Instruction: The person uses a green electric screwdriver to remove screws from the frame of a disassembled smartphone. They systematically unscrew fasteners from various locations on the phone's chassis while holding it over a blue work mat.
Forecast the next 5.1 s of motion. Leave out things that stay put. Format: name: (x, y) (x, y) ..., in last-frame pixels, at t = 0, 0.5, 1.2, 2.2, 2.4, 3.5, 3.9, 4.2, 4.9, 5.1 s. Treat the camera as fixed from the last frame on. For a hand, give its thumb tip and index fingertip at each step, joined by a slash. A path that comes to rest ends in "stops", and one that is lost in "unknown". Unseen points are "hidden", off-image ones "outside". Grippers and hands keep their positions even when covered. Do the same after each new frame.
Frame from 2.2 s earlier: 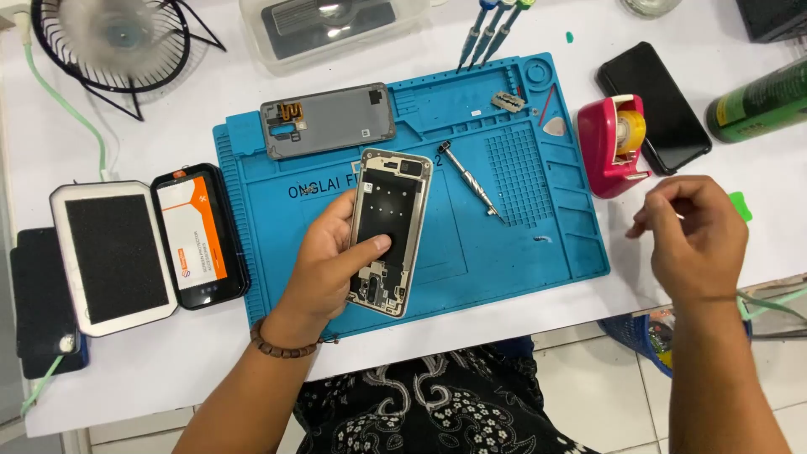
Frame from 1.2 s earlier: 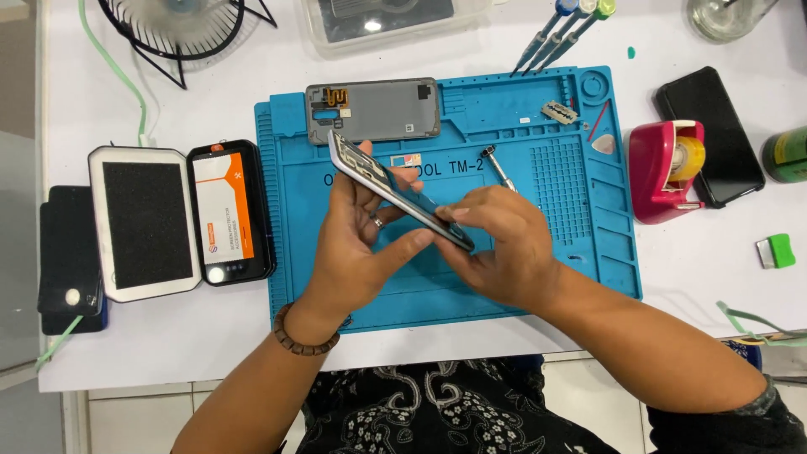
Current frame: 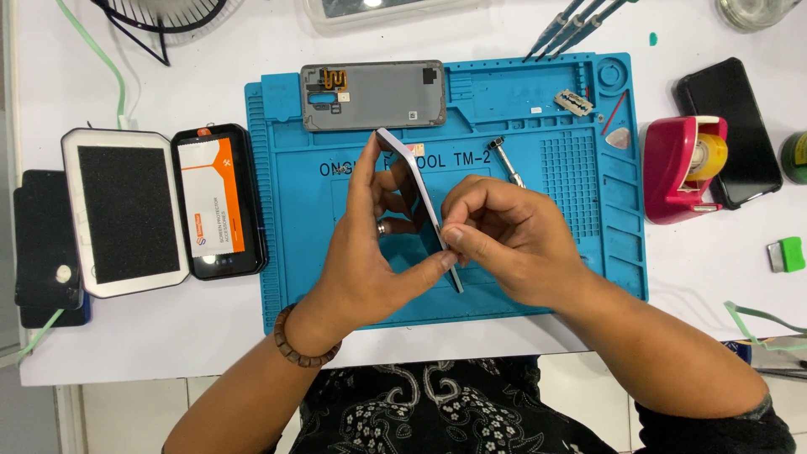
smartphone with exposed back: (417, 208) (418, 207) (418, 208) (420, 209) (420, 209) (415, 203) (416, 207) (418, 210) (425, 217) (393, 209)
left hand: (454, 252)/(377, 135) (454, 252)/(377, 136) (456, 253)/(376, 137) (458, 255)/(379, 140) (457, 254)/(380, 140) (457, 250)/(370, 141) (454, 248)/(371, 139) (453, 255)/(372, 142) (454, 274)/(384, 148) (415, 261)/(406, 173)
right hand: (448, 228)/(452, 236) (446, 229)/(451, 237) (447, 231)/(453, 236) (447, 233)/(456, 241) (448, 233)/(457, 240) (443, 230)/(456, 204) (442, 239)/(449, 199) (443, 240)/(449, 203) (456, 261)/(465, 215) (462, 221)/(469, 163)

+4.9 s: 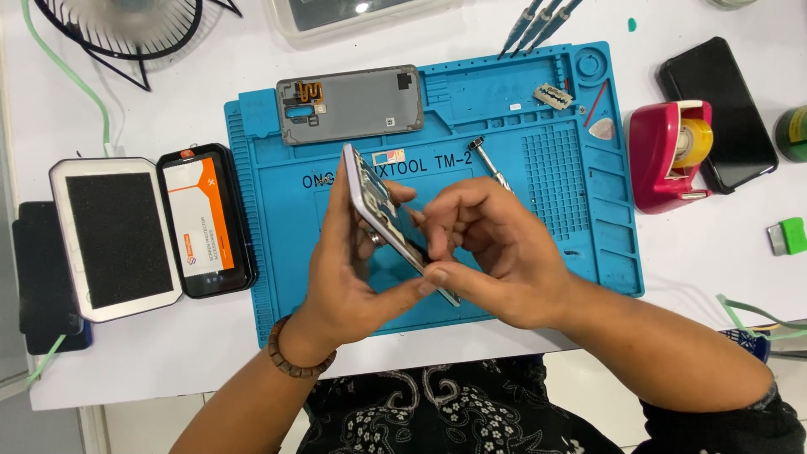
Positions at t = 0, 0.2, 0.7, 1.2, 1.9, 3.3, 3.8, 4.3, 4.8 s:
smartphone with exposed back: (396, 227) (360, 222) (361, 200) (383, 209) (370, 201) (359, 203) (285, 197) (279, 191) (287, 195)
left hand: (432, 281)/(352, 161) (384, 273)/(372, 185) (370, 235)/(341, 165) (383, 238)/(361, 166) (358, 220)/(335, 146) (362, 218)/(327, 140) (301, 220)/(255, 147) (295, 218)/(225, 149) (304, 220)/(253, 152)
right hand: (429, 269)/(434, 222) (437, 227)/(439, 169) (443, 220)/(418, 198) (444, 208)/(438, 228) (446, 256)/(427, 230) unknown

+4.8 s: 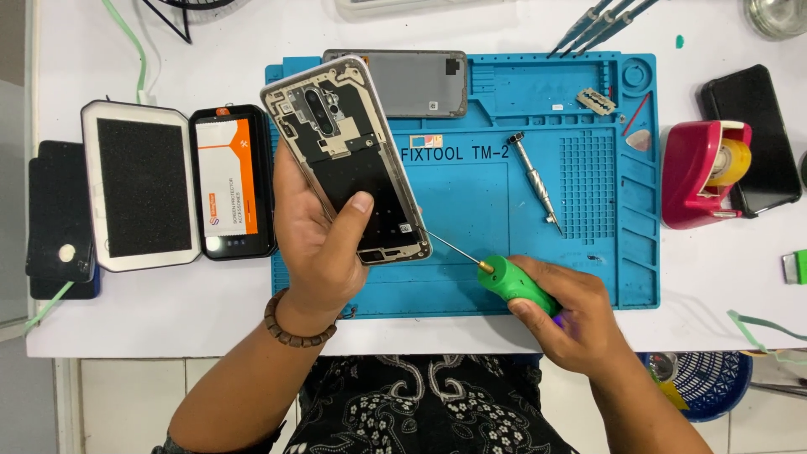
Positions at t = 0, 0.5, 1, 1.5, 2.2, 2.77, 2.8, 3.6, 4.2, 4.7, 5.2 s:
smartphone with exposed back: (348, 164) (333, 166) (339, 169) (347, 172) (363, 181) (367, 184) (367, 184) (375, 188) (378, 189) (385, 191) (390, 199)
green electric screwdriver: (520, 289) (512, 287) (508, 284) (506, 283) (505, 278) (504, 278) (503, 278) (505, 276) (504, 272) (513, 268) (501, 290)
left hand: (362, 191)/(320, 116) (349, 197)/(286, 122) (355, 201)/(289, 123) (364, 203)/(304, 125) (378, 208)/(323, 129) (382, 206)/(322, 123) (382, 207)/(322, 124) (389, 212)/(337, 128) (394, 212)/(344, 127) (399, 214)/(352, 128) (391, 227)/(397, 167)
right hand: (512, 302)/(501, 266) (505, 302)/(494, 266) (502, 299)/(489, 263) (501, 296)/(488, 261) (502, 289)/(489, 253) (500, 286)/(490, 251) (501, 287)/(491, 252) (501, 285)/(493, 251) (501, 279)/(495, 248) (512, 275)/(500, 244) (513, 307)/(480, 268)

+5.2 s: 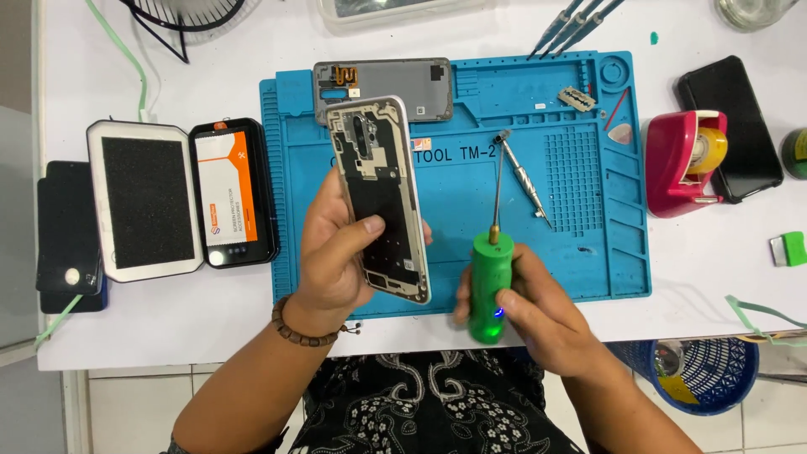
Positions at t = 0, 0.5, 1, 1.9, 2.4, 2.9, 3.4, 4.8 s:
smartphone with exposed back: (378, 199) (412, 331) (430, 347) (430, 342) (419, 316) (340, 246) (343, 247) (365, 266)
green electric screwdriver: (490, 282) (456, 390) (459, 407) (459, 402) (460, 372) (487, 304) (483, 303) (486, 294)
left hand: (380, 226)/(384, 169) (414, 340)/(431, 284) (428, 361)/(444, 289) (426, 350)/(447, 290) (418, 324)/(426, 257) (356, 265)/(330, 206) (362, 264)/(336, 212) (386, 281)/(367, 231)
right hand: (502, 297)/(470, 263) (481, 362)/(450, 338) (464, 267)/(467, 272) (708, 182)/(733, 209) (465, 380)/(427, 338) (485, 325)/(471, 282) (476, 320)/(466, 281) (478, 309)/(469, 269)

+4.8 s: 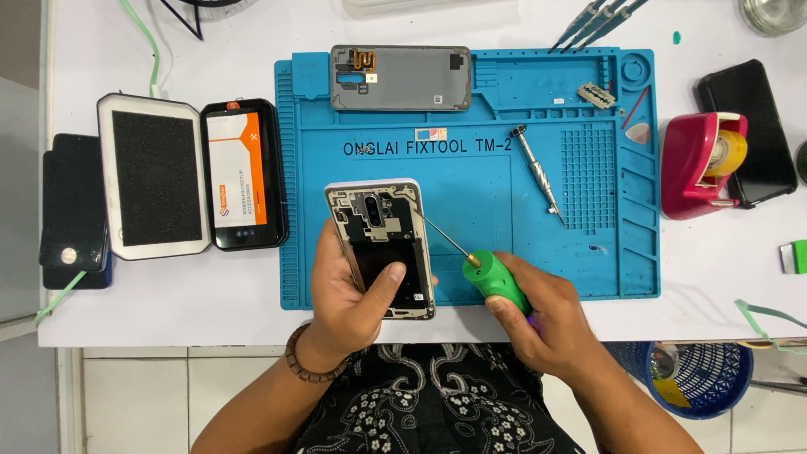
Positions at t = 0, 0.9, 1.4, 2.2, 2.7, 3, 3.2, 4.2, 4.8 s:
smartphone with exposed back: (381, 251) (383, 251) (383, 253) (383, 255) (382, 253) (379, 257) (380, 260) (395, 265) (391, 272)
green electric screwdriver: (498, 286) (493, 283) (491, 280) (491, 279) (487, 280) (491, 278) (511, 278) (558, 276) (576, 279)
left hand: (402, 267)/(385, 216) (402, 266)/(382, 215) (402, 266)/(381, 216) (399, 266)/(383, 225) (399, 265)/(376, 212) (398, 269)/(381, 225) (392, 268)/(382, 230) (403, 294)/(387, 250) (396, 297)/(389, 253)
right hand: (490, 300)/(481, 260) (485, 296)/(475, 258) (484, 293)/(474, 253) (484, 290)/(476, 251) (479, 292)/(471, 253) (486, 290)/(475, 251) (504, 290)/(499, 250) (550, 295)/(542, 248) (568, 302)/(566, 251)

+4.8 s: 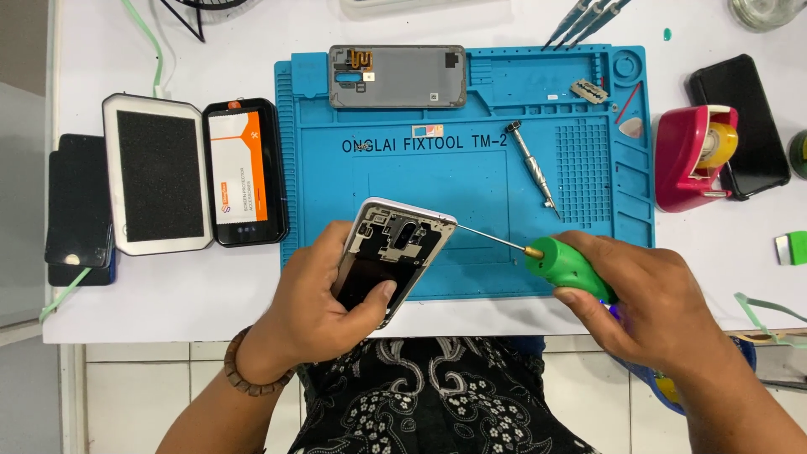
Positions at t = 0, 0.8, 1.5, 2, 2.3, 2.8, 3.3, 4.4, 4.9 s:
smartphone with exposed back: (388, 264) (391, 265) (392, 267) (396, 270) (396, 270) (398, 270) (404, 273) stops
green electric screwdriver: (571, 270) (577, 273) (570, 275) (569, 271) (565, 270) (561, 267) (557, 267) (553, 268) (572, 271)
left hand: (394, 288)/(386, 245) (388, 293)/(386, 254) (389, 297)/(389, 254) (395, 298)/(396, 257) (396, 299)/(394, 259) (397, 299)/(399, 256) (401, 301)/(402, 265) (401, 297)/(395, 270) (399, 298)/(396, 270)
right hand: (563, 293)/(561, 243) (568, 298)/(564, 242) (559, 299)/(559, 244) (556, 295)/(556, 244) (553, 293)/(551, 242) (549, 293)/(549, 239) (544, 293)/(545, 239) (541, 292)/(543, 240) (567, 291)/(545, 246)

